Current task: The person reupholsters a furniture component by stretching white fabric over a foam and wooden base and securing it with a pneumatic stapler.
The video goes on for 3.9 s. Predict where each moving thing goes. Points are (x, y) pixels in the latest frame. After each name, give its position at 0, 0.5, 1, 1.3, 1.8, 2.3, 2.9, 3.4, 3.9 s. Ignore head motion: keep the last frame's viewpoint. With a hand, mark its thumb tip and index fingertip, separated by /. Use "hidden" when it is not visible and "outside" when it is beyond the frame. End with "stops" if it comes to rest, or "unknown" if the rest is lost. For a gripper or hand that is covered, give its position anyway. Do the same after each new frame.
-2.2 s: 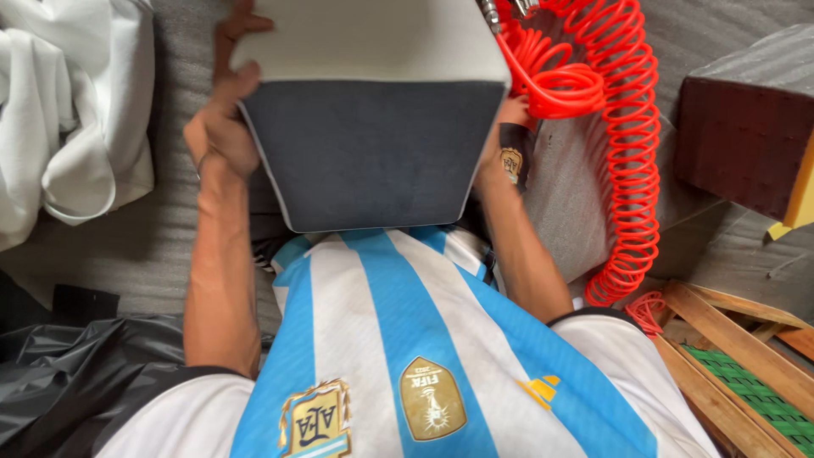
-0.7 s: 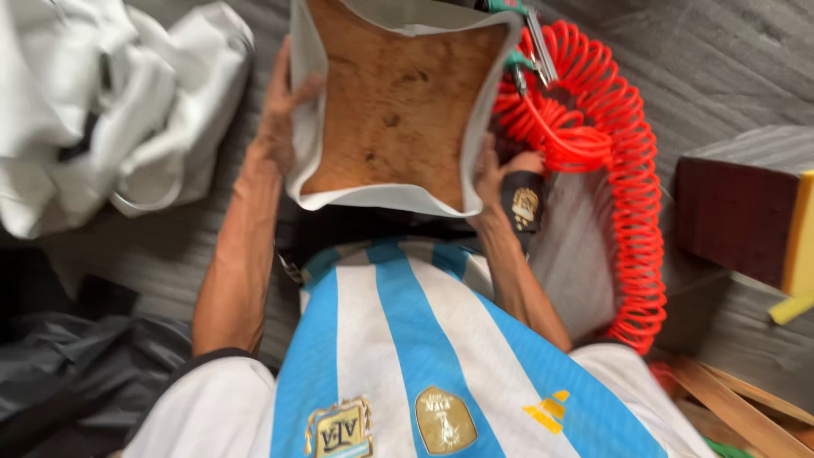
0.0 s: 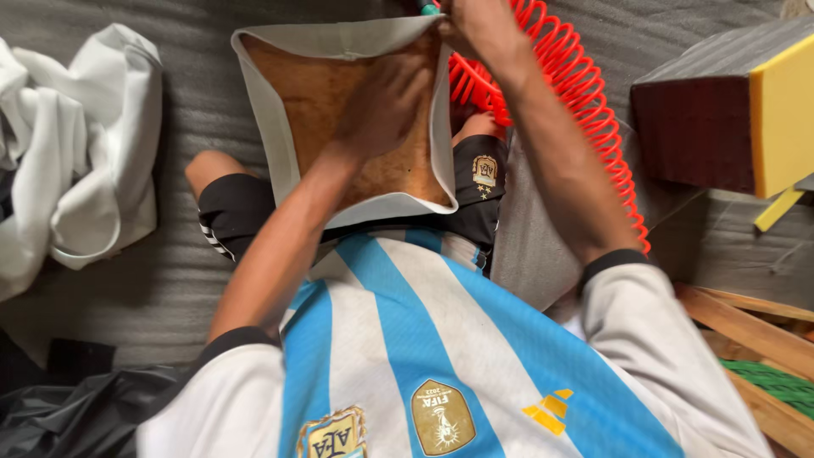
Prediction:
cube stool with white and gray cover: (350, 121) (350, 127) (347, 132) (351, 129) (348, 125) (376, 137) (348, 136) (352, 141) (349, 132)
left hand: (413, 105)/(424, 69) (419, 118)/(421, 62) (420, 118)/(419, 67) (420, 118)/(419, 66) (420, 129)/(417, 93) (406, 72)/(394, 60) (406, 146)/(414, 123) (418, 141)/(427, 96) (421, 144)/(431, 105)
right hand: (446, 39)/(455, 8) (459, 68)/(471, 59) (459, 59)/(465, 53) (454, 52)/(453, 41) (455, 68)/(461, 58) (467, 103)/(471, 95) (451, 80)/(456, 71) (458, 94)/(460, 85) (452, 102)/(457, 89)

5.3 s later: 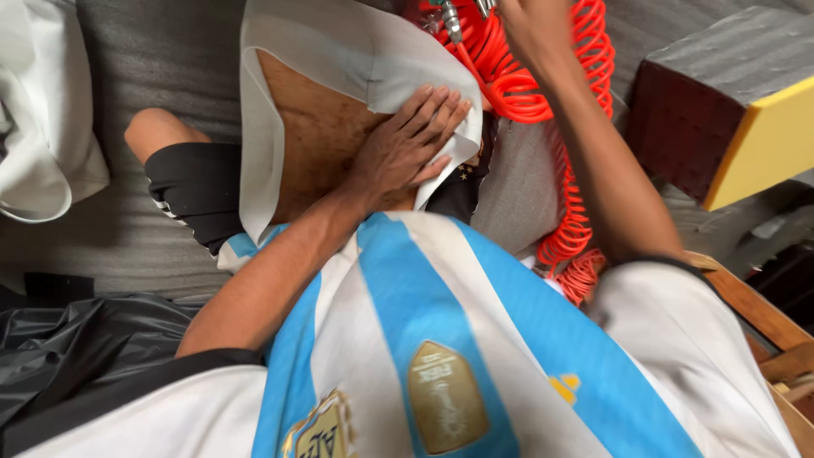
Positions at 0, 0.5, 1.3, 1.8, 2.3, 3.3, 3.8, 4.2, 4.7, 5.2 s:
cube stool with white and gray cover: (350, 114) (335, 107) (333, 107) (337, 112) (329, 116) (318, 119) (330, 113) (330, 114) (349, 113) (316, 117)
green pneumatic stapler: hidden hidden (615, 78) (531, 127) (477, 127) (450, 116) (449, 123) (429, 114) (513, 94) hidden
red coiled air hose: (579, 108) (555, 126) (537, 140) (487, 227) (548, 194) (530, 170) (548, 181) (544, 181) (486, 204) hidden
left hand: (450, 155)/(465, 100) (446, 144)/(457, 86) (442, 127)/(455, 65) (445, 124)/(456, 66) (444, 132)/(442, 75) (388, 118)/(407, 82) (384, 87)/(385, 72) (379, 111)/(389, 79) (329, 79)/(321, 35) (205, 103)/(178, 74)

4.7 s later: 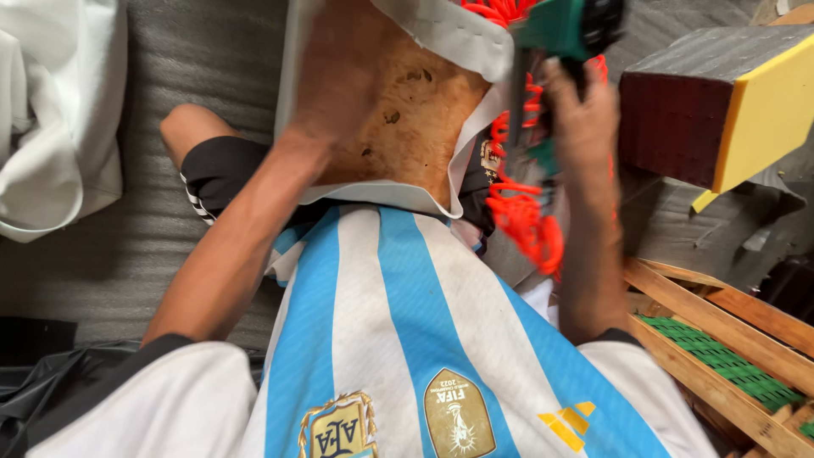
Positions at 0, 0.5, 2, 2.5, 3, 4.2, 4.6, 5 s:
cube stool with white and gray cover: (394, 102) (355, 115) (358, 89) (356, 77) (342, 87) (360, 98) (373, 87) (374, 88)
green pneumatic stapler: (557, 70) hidden outside stops
red coiled air hose: (521, 197) hidden (522, 27) stops
left hand: (377, 70)/(379, 22) (251, 93)/(228, 67) (378, 123)/(372, 78) (378, 118)/(369, 76) (344, 67)/(306, 37) outside/(260, 4) (281, 28)/(284, 16) (292, 35)/(265, 38)

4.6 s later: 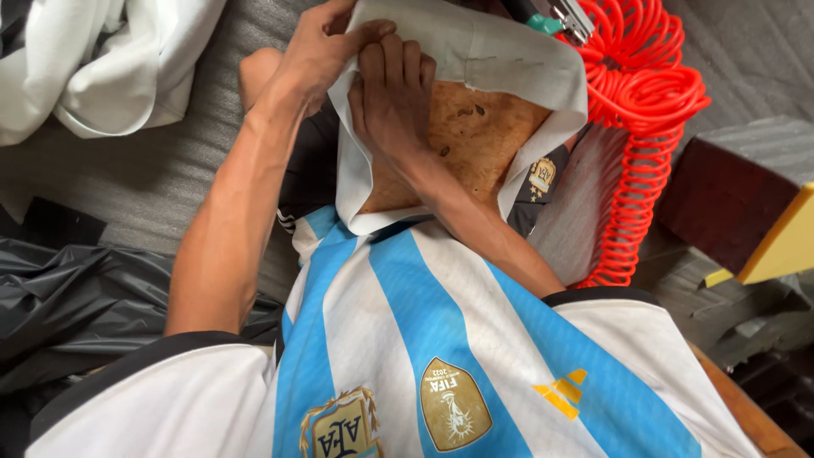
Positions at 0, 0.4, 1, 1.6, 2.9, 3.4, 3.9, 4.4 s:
cube stool with white and gray cover: (455, 112) (457, 115) (448, 90) (438, 65) (383, 77) (376, 83) (385, 93) (388, 93)
green pneumatic stapler: (557, 18) (557, 18) (557, 18) outside (425, 89) (444, 87) (399, 78) (461, 67)
red coiled air hose: (642, 108) (642, 108) (642, 108) (615, 115) (525, 115) (528, 125) (524, 134) (565, 124)
left hand: (385, 26)/(390, 11) (392, 34)/(362, 27) (340, 33)/(338, 67) (347, 24)/(342, 64) (331, 16)/(333, 55) stops
right hand: (357, 82)/(365, 50) (412, 102)/(419, 54) (580, 7)/outside outside (399, 96)/(400, 113) (424, 94)/(419, 114) (373, 91)/(379, 109) (453, 86)/(452, 101)

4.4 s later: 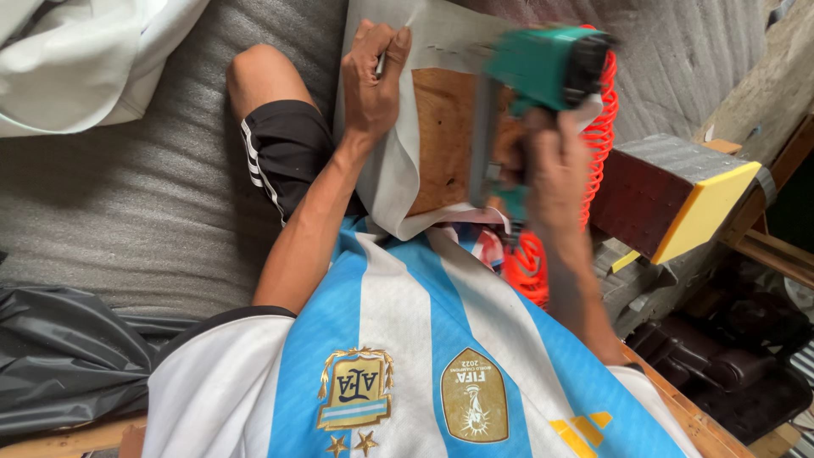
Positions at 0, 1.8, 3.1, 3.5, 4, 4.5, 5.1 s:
cube stool with white and gray cover: (445, 114) (402, 90) (451, 81) (471, 71) (459, 65) (450, 76) (462, 88)
green pneumatic stapler: (534, 102) (545, 52) stops
left hand: (404, 32)/(390, 65) (484, 59)/(502, 7) (513, 28)/(548, 4) (527, 25)/(557, 7) (516, 36)/(556, 1) (535, 18)/(555, 1) (544, 29)/(555, 13)
right hand: (538, 120)/(526, 131) outside (547, 37)/(581, 16) (547, 27)/(570, 5) (544, 20)/(564, 10) (526, 47)/(557, 27) (536, 36)/(570, 16)

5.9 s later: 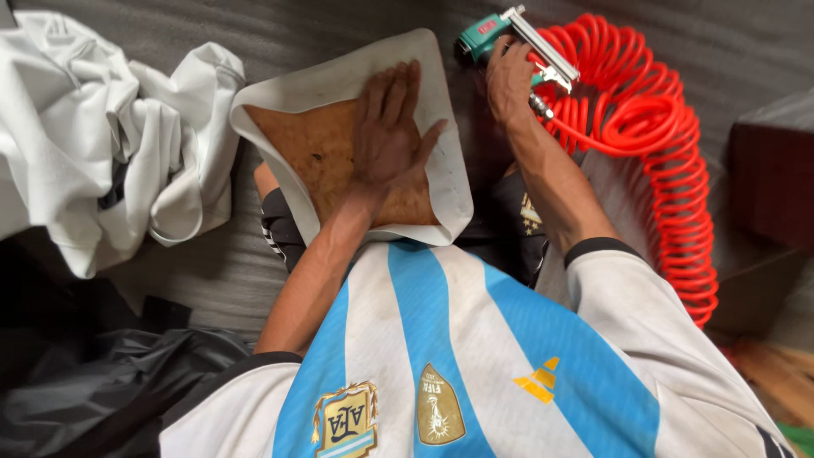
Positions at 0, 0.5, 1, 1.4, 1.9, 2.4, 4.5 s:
cube stool with white and gray cover: (359, 137) (346, 153) (346, 148) (350, 147) (356, 150) (346, 146) (503, 116)
green pneumatic stapler: (515, 51) (499, 69) (642, 34) (442, 105) (432, 109) (553, 30) hidden
red coiled air hose: (649, 134) (532, 185) (567, 158) (532, 173) (518, 181) (562, 184) (691, 222)
left hand: (441, 117)/(411, 60) (435, 126)/(406, 72) (431, 129)/(409, 75) (431, 125)/(409, 87) (436, 128)/(416, 90) (412, 126)/(399, 86) outside
right hand: (488, 62)/(513, 31) (479, 89)/(492, 98) (613, 41)/(655, 10) (434, 78)/(447, 102) (408, 82)/(430, 106) (533, 20)/(552, 29) (284, 75)/outside

